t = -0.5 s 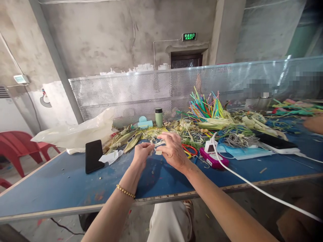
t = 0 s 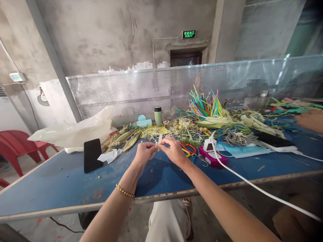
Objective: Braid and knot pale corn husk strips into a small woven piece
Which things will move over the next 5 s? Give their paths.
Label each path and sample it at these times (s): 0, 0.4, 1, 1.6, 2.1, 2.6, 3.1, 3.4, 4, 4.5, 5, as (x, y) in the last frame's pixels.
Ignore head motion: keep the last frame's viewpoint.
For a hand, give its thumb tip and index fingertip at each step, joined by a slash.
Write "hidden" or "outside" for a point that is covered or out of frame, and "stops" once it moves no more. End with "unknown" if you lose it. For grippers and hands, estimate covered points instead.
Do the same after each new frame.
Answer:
left hand: (162, 147)/(158, 150) (163, 147)/(159, 153) (162, 149)/(155, 155) (164, 148)/(159, 154) (159, 148)/(155, 152) (158, 147)/(152, 153) (156, 148)/(152, 152) (156, 148)/(153, 152) (159, 148)/(155, 153) stops
right hand: (159, 144)/(162, 148) (161, 146)/(162, 148) (160, 145)/(162, 147) (160, 144)/(161, 146) (162, 146)/(161, 150) (162, 146)/(161, 148) (158, 146)/(155, 144) (159, 149)/(154, 144) (160, 142)/(158, 141) (157, 142)/(159, 146) (161, 147)/(161, 150)

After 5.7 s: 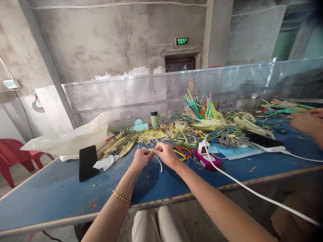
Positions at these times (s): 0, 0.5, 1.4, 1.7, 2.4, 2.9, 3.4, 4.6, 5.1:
left hand: (155, 153)/(151, 160) (155, 159)/(151, 163) (155, 151)/(153, 156) (156, 152)/(153, 158) (158, 157)/(155, 162) (157, 153)/(155, 158) (159, 155)/(157, 158) (157, 152)/(156, 156) (158, 151)/(154, 156)

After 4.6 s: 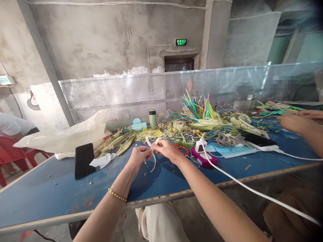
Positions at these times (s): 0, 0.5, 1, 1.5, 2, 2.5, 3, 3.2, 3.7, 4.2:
left hand: (154, 150)/(153, 154) (155, 148)/(152, 153) (156, 150)/(152, 155) (157, 151)/(154, 156) (153, 147)/(151, 150) (152, 145)/(151, 148) (151, 145)/(149, 150) (150, 144)/(147, 149) (147, 141)/(145, 148) (151, 144)/(150, 151)
right hand: (151, 147)/(153, 150) (153, 149)/(154, 152) (154, 148)/(156, 151) (155, 148)/(156, 151) (155, 142)/(157, 148) (149, 155)/(151, 160) (152, 155)/(153, 158) (152, 154)/(154, 157) (149, 152)/(152, 157) (152, 147)/(152, 149)

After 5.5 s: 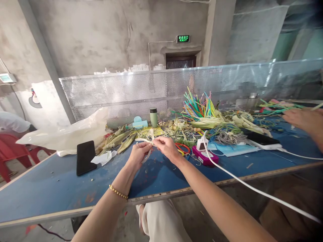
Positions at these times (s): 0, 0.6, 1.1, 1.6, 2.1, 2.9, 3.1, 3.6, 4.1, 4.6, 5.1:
left hand: (154, 144)/(153, 147) (156, 144)/(154, 149) (157, 147)/(154, 153) (158, 148)/(156, 152) (159, 152)/(155, 153) (155, 147)/(152, 148) stops
right hand: (154, 141)/(153, 145) (153, 142)/(154, 145) (158, 137)/(159, 141) (154, 144)/(154, 146) (153, 145)/(153, 147) (155, 147)/(154, 151) (156, 146)/(156, 151) (155, 145)/(156, 150) (153, 146)/(156, 151) (154, 142)/(159, 147) (157, 141)/(160, 145)

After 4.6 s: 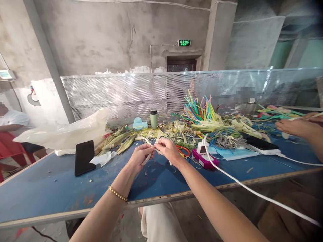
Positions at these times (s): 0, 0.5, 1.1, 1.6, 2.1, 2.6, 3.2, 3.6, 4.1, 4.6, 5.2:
left hand: (156, 148)/(153, 150) (157, 148)/(155, 151) (155, 142)/(151, 146) (154, 142)/(152, 143) (155, 140)/(152, 141) (157, 141)/(154, 142) (157, 140)/(154, 143) (157, 141)/(154, 145) (156, 140)/(154, 143) (155, 139)/(153, 142) (153, 137)/(150, 143)
right hand: (155, 144)/(159, 149) (157, 142)/(160, 147) (157, 146)/(157, 149) (161, 135)/(160, 139) (154, 141)/(156, 144) (156, 144)/(157, 143) (154, 143)/(157, 140) (156, 145)/(156, 140) (155, 139)/(156, 140) (153, 141)/(155, 141) (151, 143)/(153, 146)

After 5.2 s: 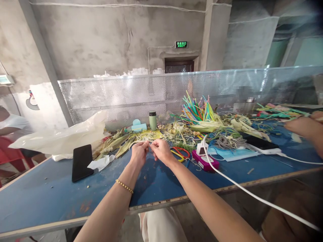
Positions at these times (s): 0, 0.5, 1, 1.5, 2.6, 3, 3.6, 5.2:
left hand: (151, 139)/(148, 146) (157, 143)/(155, 147) (156, 143)/(153, 146) (159, 149)/(156, 151) (159, 149)/(156, 149) (157, 147)/(154, 149) (154, 146)/(152, 143) (152, 146)/(152, 146)
right hand: (150, 146)/(152, 149) (154, 140)/(155, 145) (154, 142)/(154, 144) stops

